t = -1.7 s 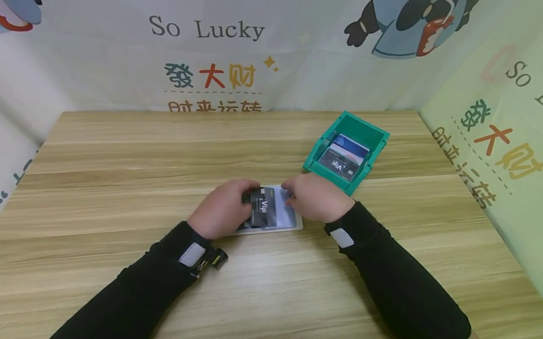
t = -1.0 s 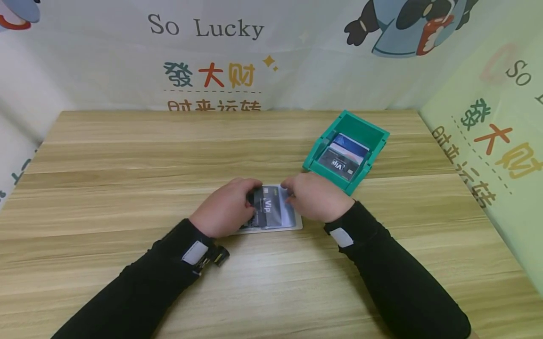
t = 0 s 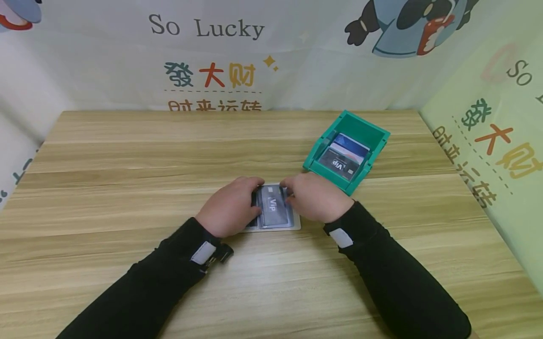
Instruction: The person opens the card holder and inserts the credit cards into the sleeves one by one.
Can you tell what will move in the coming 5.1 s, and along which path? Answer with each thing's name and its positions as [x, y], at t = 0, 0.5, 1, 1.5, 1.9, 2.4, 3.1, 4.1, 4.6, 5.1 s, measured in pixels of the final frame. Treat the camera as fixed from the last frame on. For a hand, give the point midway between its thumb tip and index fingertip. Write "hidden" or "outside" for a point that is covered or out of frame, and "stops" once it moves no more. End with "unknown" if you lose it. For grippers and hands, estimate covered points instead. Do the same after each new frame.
black VIP card: [272, 205] [273, 205] [274, 203] [275, 202] [279, 198] [272, 199] [259, 202] hidden hidden hidden
left hand: [257, 193] [257, 193] [258, 194] [251, 190] [244, 196] [244, 199] [248, 199] [252, 199] [251, 204] [246, 201]
right hand: [276, 192] [274, 191] [270, 189] [271, 189] [273, 184] [263, 183] [253, 187] [252, 194] [255, 202] [256, 206]

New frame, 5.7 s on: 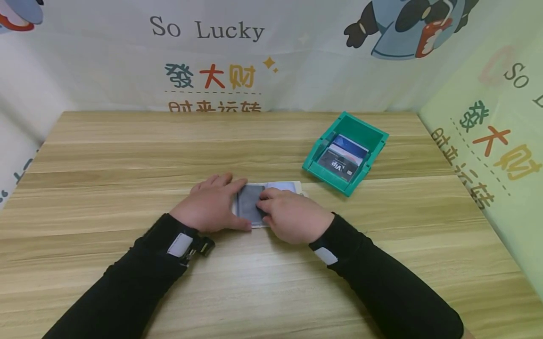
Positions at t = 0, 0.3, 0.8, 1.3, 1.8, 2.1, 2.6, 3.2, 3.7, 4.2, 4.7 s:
black VIP card: [339, 165] [339, 165] [339, 165] [339, 165] [328, 161] [328, 160] [331, 161] [337, 143] [304, 154] [277, 192] [274, 197]
right hand: [255, 210] [261, 204] [318, 160] [327, 162] [330, 164] [331, 158] [329, 156] [336, 143] [304, 151] [274, 179] [271, 184]

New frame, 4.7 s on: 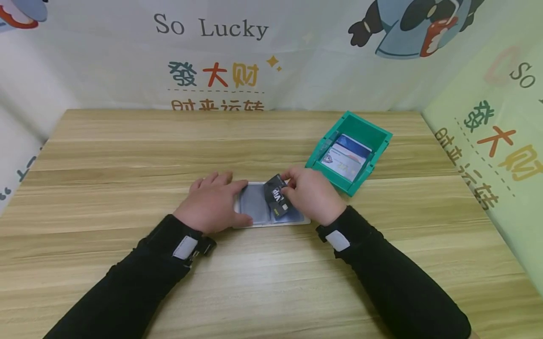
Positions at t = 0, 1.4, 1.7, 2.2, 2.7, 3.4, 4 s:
black VIP card: [277, 196] [265, 201] [261, 202] [254, 202] stops
left hand: [246, 199] [245, 200] [245, 200] [245, 199] [244, 200] [242, 201] [242, 189]
right hand: [274, 183] [266, 190] [263, 192] [259, 195] [261, 192] [284, 195] [281, 193]

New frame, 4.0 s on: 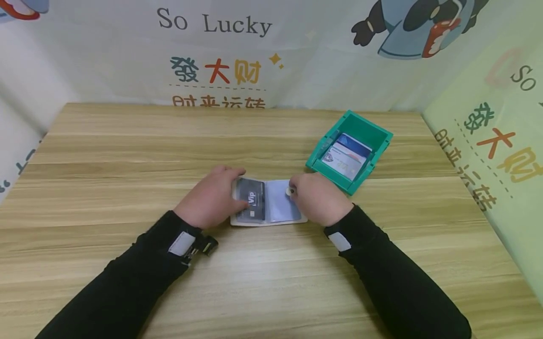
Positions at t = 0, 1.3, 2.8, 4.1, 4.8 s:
left hand: [243, 186] [256, 182] [257, 192] unknown
right hand: [282, 191] [274, 191] [270, 189] [261, 196] [259, 198]

